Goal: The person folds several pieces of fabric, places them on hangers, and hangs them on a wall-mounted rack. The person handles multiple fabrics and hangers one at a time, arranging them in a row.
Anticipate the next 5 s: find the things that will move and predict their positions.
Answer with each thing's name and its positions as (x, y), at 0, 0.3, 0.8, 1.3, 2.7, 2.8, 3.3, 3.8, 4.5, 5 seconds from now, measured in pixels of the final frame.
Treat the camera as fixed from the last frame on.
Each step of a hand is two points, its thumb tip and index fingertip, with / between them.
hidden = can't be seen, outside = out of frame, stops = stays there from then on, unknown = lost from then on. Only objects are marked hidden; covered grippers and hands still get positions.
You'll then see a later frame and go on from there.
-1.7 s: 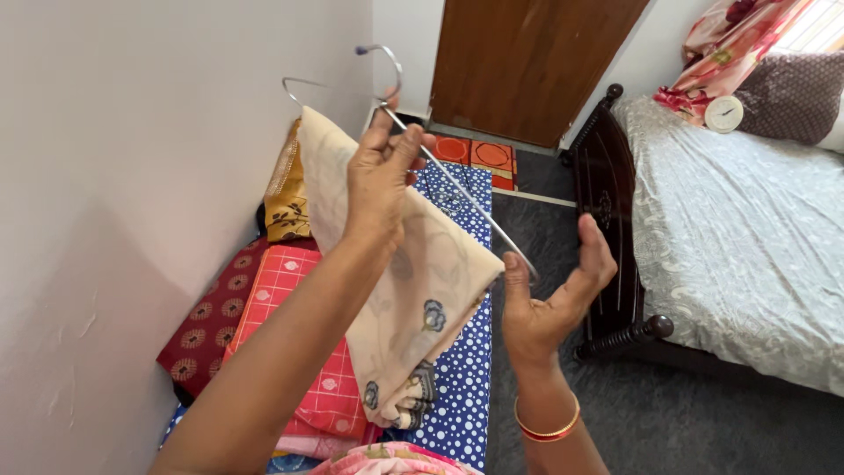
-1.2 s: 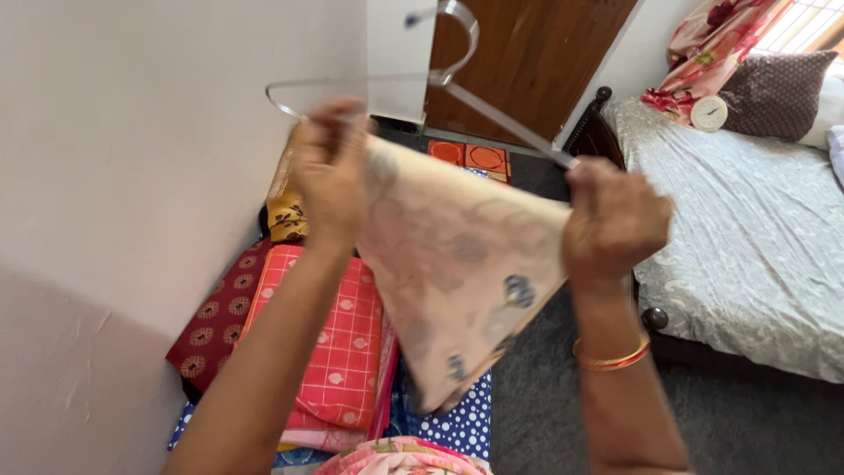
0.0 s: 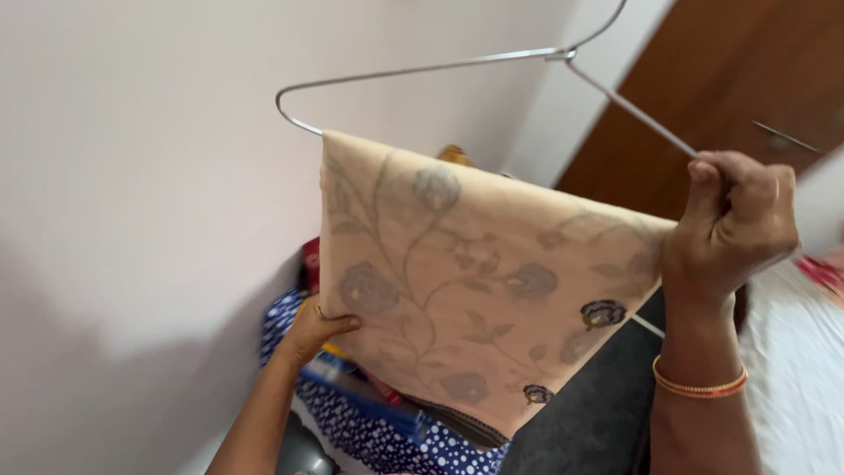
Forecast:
cream floral saree: (468, 284) (375, 294) (128, 405) outside hidden hidden hidden outside outside hidden
metal wire hanger: (543, 106) (362, 127) outside hidden hidden hidden hidden hidden hidden hidden
left hand: (360, 322)/(359, 295) (283, 365)/(270, 336) outside unknown
right hand: (706, 178)/(709, 174) (527, 156)/(526, 153) (140, 162)/(135, 167) unknown

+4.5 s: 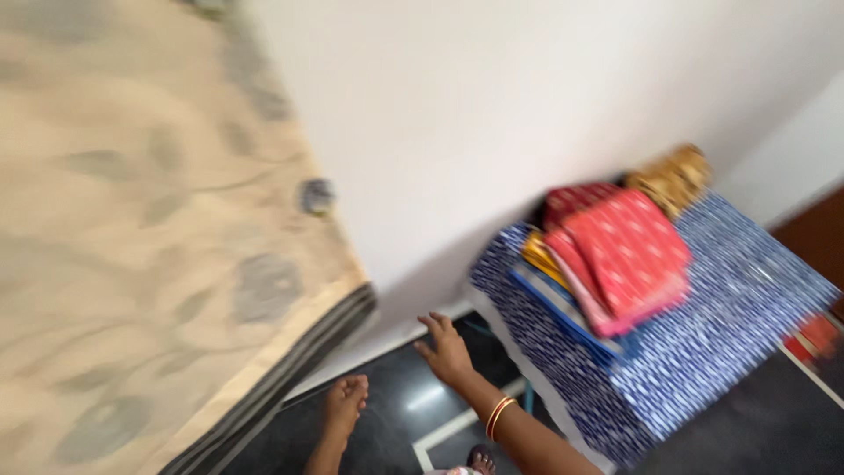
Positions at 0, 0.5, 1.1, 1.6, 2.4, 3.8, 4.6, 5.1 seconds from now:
red checked saree with pink border: (622, 257) (622, 257) (622, 257) (723, 182) (731, 173) outside (776, 241) (820, 231)
left hand: (366, 380)/(367, 380) (507, 363)/(504, 357) (547, 317)/(543, 311) (561, 237)/(557, 216) (583, 236)/(576, 222) (630, 266)/(640, 244) (557, 258)/(556, 248) (619, 258)/(614, 241)
right hand: (418, 347)/(421, 317) (588, 368)/(594, 356) (592, 367)/(614, 349) (578, 373)/(597, 343) (572, 375)/(591, 343) (681, 325)/(691, 320) (664, 340)/(669, 334) (662, 343)/(665, 337)

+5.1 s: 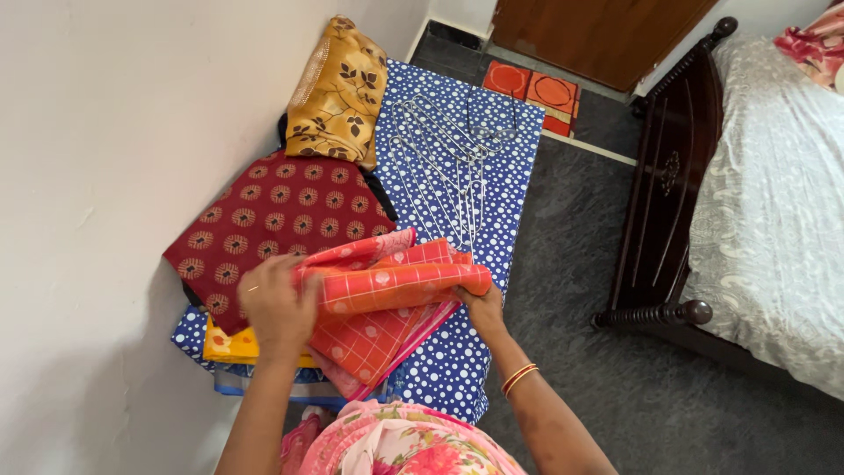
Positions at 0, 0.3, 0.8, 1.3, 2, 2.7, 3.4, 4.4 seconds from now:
red checked saree with pink border: (385, 303) (389, 300) (422, 264) (331, 216) (337, 221) (307, 218) (299, 213) (308, 231)
left hand: (324, 279)/(305, 261) (380, 299)/(387, 271) (388, 249)/(379, 223) (346, 287)/(329, 237) (318, 248)/(320, 241) (207, 245)/(228, 241) (213, 241)/(219, 231) (165, 205)/(169, 183)
right hand: (456, 286)/(458, 275) (457, 292)/(460, 279) (482, 282)/(495, 264) (403, 310)/(409, 288) (389, 317)/(409, 301) (381, 284)/(397, 275) (392, 247)/(405, 233) (437, 304)/(451, 288)

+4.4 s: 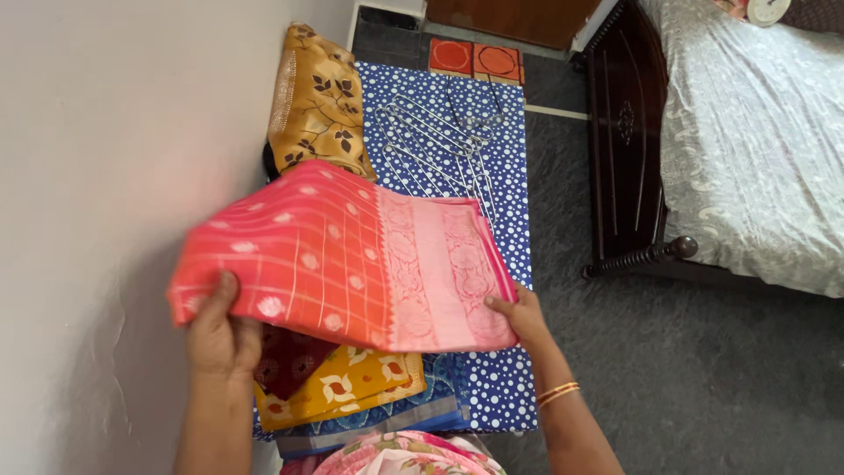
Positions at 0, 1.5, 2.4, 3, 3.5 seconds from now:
red checked saree with pink border: (353, 264) (387, 232) (386, 236) (376, 247) (369, 241)
left hand: (227, 278)/(218, 254) (288, 284)/(241, 269) (458, 305)/(464, 264) (475, 304)/(471, 283) (489, 263)/(474, 232)
right hand: (488, 302)/(493, 282) (504, 312)/(537, 302) (505, 299)/(512, 274) (504, 285)/(488, 289) (512, 253)/(522, 240)

